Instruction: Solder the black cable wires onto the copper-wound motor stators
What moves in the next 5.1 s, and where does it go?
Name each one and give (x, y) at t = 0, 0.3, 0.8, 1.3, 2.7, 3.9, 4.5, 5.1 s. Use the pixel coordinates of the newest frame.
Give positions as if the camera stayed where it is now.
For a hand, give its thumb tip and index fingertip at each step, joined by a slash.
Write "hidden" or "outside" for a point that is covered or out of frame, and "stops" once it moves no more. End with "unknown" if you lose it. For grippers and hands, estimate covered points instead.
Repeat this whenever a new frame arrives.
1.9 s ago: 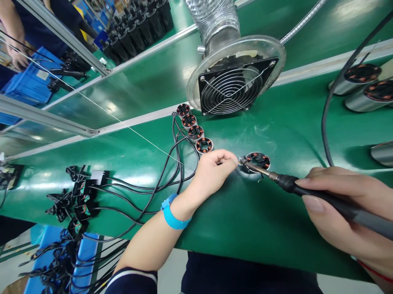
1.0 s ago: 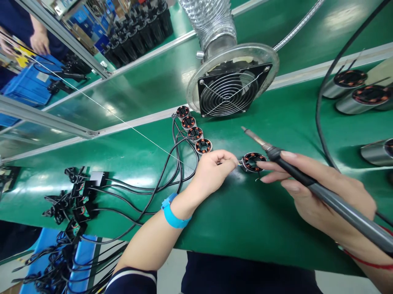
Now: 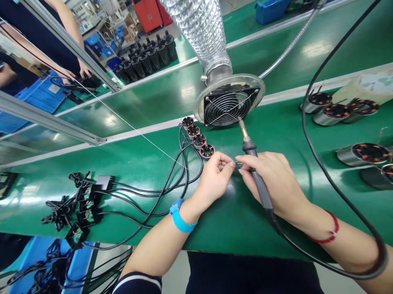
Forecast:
soldering iron: (257, 173) (272, 166) (275, 167) (270, 167) (313, 199) (305, 191) (276, 178) (272, 175)
black cable: (132, 236) (133, 234) (135, 234) (136, 237) (142, 229) (149, 225) stops
left hand: (235, 162)/(232, 165) (235, 162)/(232, 165) (241, 160)/(237, 165) (238, 164)/(236, 166) (234, 165)/(234, 169) (234, 163)/(234, 167) (235, 164)/(236, 167) (239, 167)/(239, 170)
right hand: (244, 168)/(236, 161) (251, 161)/(249, 146) (249, 161)/(248, 144) (248, 162)/(243, 147) (281, 189)/(286, 184) (276, 181)/(275, 166) (253, 171)/(246, 153) (250, 167)/(247, 149)

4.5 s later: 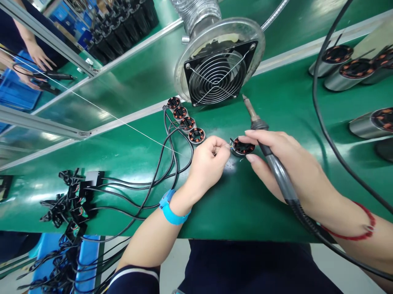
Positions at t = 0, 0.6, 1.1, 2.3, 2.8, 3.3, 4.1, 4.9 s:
soldering iron: (273, 161) (269, 157) (265, 154) (308, 183) (308, 183) (312, 181) (279, 163) (269, 156)
black cable: (129, 226) (129, 225) (129, 223) (129, 225) (132, 224) (132, 223) (130, 227) (120, 236)
right hand: (247, 155)/(238, 134) (244, 151)/(240, 129) (242, 149)/(236, 130) (282, 174)/(284, 170) (282, 176)/(282, 171) (286, 171)/(284, 161) (253, 155)/(244, 131) (244, 150)/(244, 126)

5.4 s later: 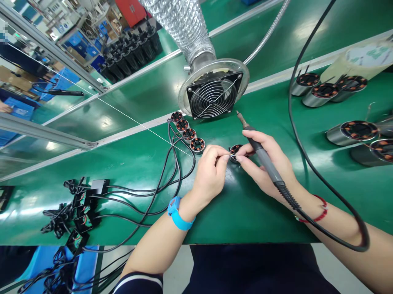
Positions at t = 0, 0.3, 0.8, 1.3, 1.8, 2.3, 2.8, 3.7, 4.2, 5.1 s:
soldering iron: (264, 158) (261, 158) (255, 164) (271, 156) (308, 192) (298, 194) (301, 190) (252, 158) (256, 160) (251, 164)
black cable: (130, 236) (131, 236) (132, 234) (133, 235) (143, 228) (149, 224) (149, 223) (139, 229) stops
left hand: (227, 154)/(229, 160) (229, 157)/(234, 160) (223, 157)/(228, 162) (224, 158)/(227, 159) (225, 158)/(231, 162) (225, 158)/(231, 162) (225, 157)/(230, 162) (225, 157)/(225, 152) (231, 155)/(226, 158) (230, 155)/(224, 158)
right hand: (238, 156)/(241, 133) (238, 155)/(237, 136) (239, 159)/(231, 144) (252, 153)/(248, 132) (276, 183)/(278, 178) (268, 184)/(269, 180) (271, 182)/(269, 176) (241, 158)/(231, 148) (240, 157)/(234, 143) (236, 161)/(229, 148)

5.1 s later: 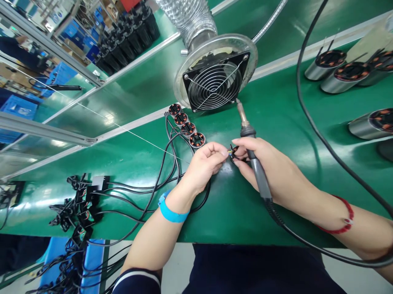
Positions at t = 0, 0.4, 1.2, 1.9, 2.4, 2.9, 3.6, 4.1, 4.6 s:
soldering iron: (255, 162) (260, 161) (282, 152) (271, 165) (277, 159) (278, 154) (272, 161) (258, 165) (259, 168)
copper-wound motor stator: (237, 154) (238, 154) (248, 168) (249, 171) (247, 172) (245, 170) (246, 160) (243, 160) hidden
left hand: (232, 152)/(225, 155) (234, 153)/(227, 156) (235, 157)/(228, 159) (241, 160)/(232, 162) (237, 157)/(230, 160) (230, 155)/(226, 158) (236, 158)/(230, 160) (234, 157)/(229, 160) (232, 157)/(230, 160)
right hand: (239, 158)/(231, 144) (239, 155)/(234, 143) (240, 153)/(240, 132) (245, 155)/(232, 140) (242, 157)/(237, 135) (246, 152)/(244, 133) (244, 154)/(242, 139) (243, 157)/(226, 150) (242, 159)/(229, 148)

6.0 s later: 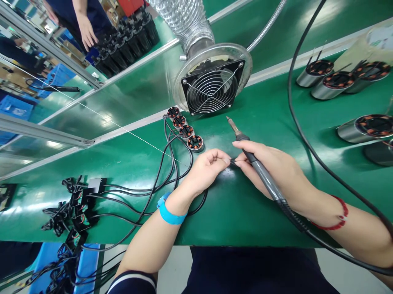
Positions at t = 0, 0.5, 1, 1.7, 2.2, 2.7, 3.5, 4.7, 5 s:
soldering iron: (259, 169) (264, 165) (278, 155) (342, 140) (363, 143) (392, 147) (342, 149) (338, 156) (340, 157)
copper-wound motor stator: hidden hidden (199, 159) (199, 159) (199, 159) (198, 160) (183, 155) (184, 149) (184, 149)
black cable: (129, 234) (129, 234) (103, 257) (103, 257) (103, 257) (103, 257) (156, 243) (144, 283) (144, 283)
thin silver solder wire: (92, 110) (92, 110) (92, 110) hidden (229, 8) stops
left hand: (235, 160)/(229, 163) (237, 163)/(231, 166) (174, 143)/(178, 148) unknown
right hand: (242, 159)/(232, 145) (244, 157)/(236, 146) (252, 148)/(247, 132) (300, 125)/(300, 100) unknown

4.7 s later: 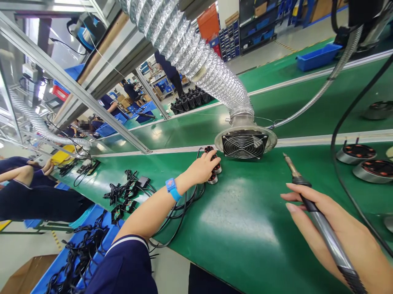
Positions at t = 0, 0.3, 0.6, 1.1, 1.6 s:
left hand: (208, 171)/(219, 161) (209, 174)/(220, 160) (210, 174)/(218, 165) (214, 170)/(212, 146) (214, 174)/(212, 155)

